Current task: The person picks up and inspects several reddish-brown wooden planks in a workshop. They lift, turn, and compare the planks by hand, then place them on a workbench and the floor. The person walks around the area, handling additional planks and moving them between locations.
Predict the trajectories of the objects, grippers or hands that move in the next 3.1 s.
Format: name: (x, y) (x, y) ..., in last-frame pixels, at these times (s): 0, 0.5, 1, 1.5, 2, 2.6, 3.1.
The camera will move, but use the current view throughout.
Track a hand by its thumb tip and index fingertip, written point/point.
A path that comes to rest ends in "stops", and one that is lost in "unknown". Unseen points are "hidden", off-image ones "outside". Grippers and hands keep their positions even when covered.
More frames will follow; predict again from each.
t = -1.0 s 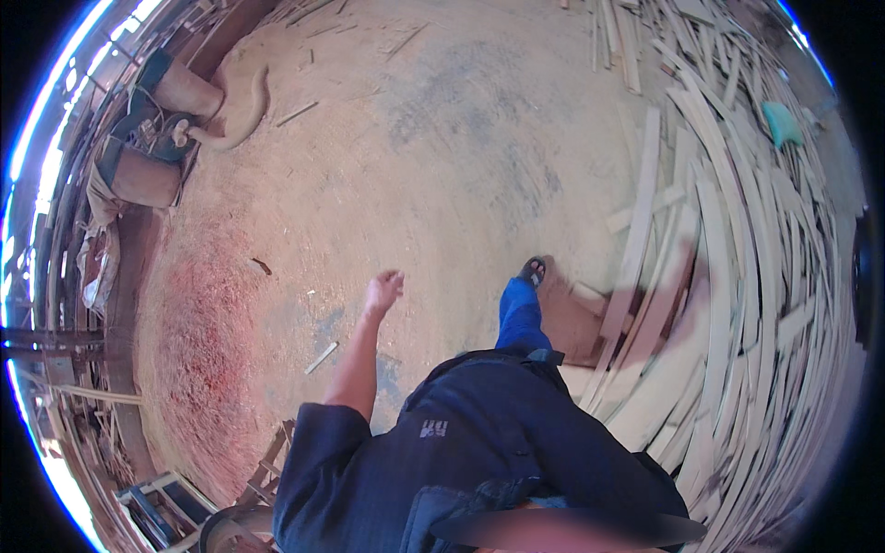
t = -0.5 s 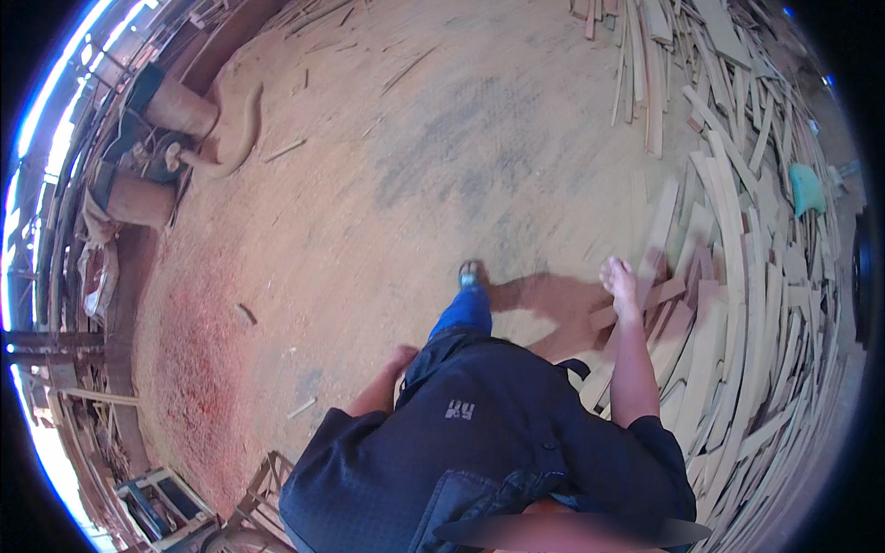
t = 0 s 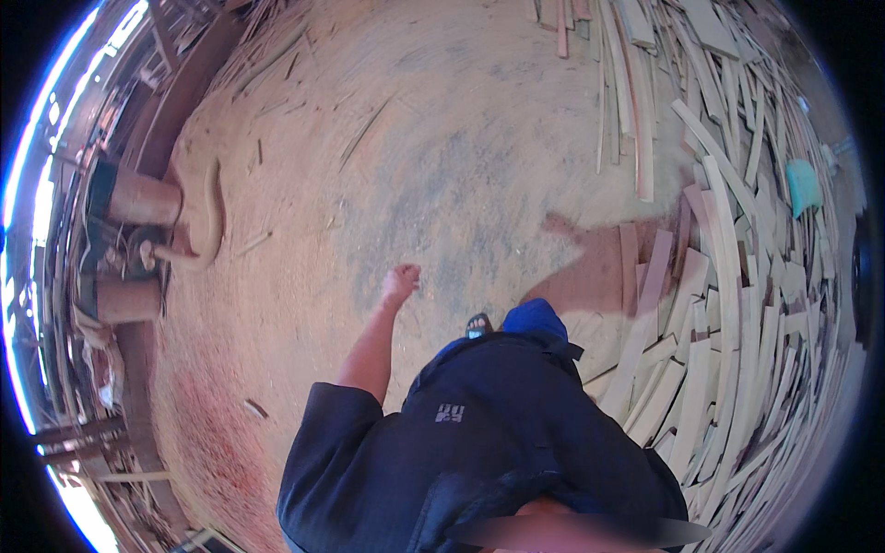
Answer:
left hand: (418, 270)/(418, 275) (457, 208)/(455, 215) (452, 80)/(452, 87) (463, 27)/(464, 32) (493, 11)/(488, 15) (511, 19)/(508, 19) (514, 22)/(510, 23)
right hand: (569, 390)/(570, 393) (624, 171)/(623, 178) (590, 99)/(591, 104) (596, 78)/(594, 83) (582, 3)/(582, 6) (556, 51)/(571, 54) (563, 53)/(568, 56)

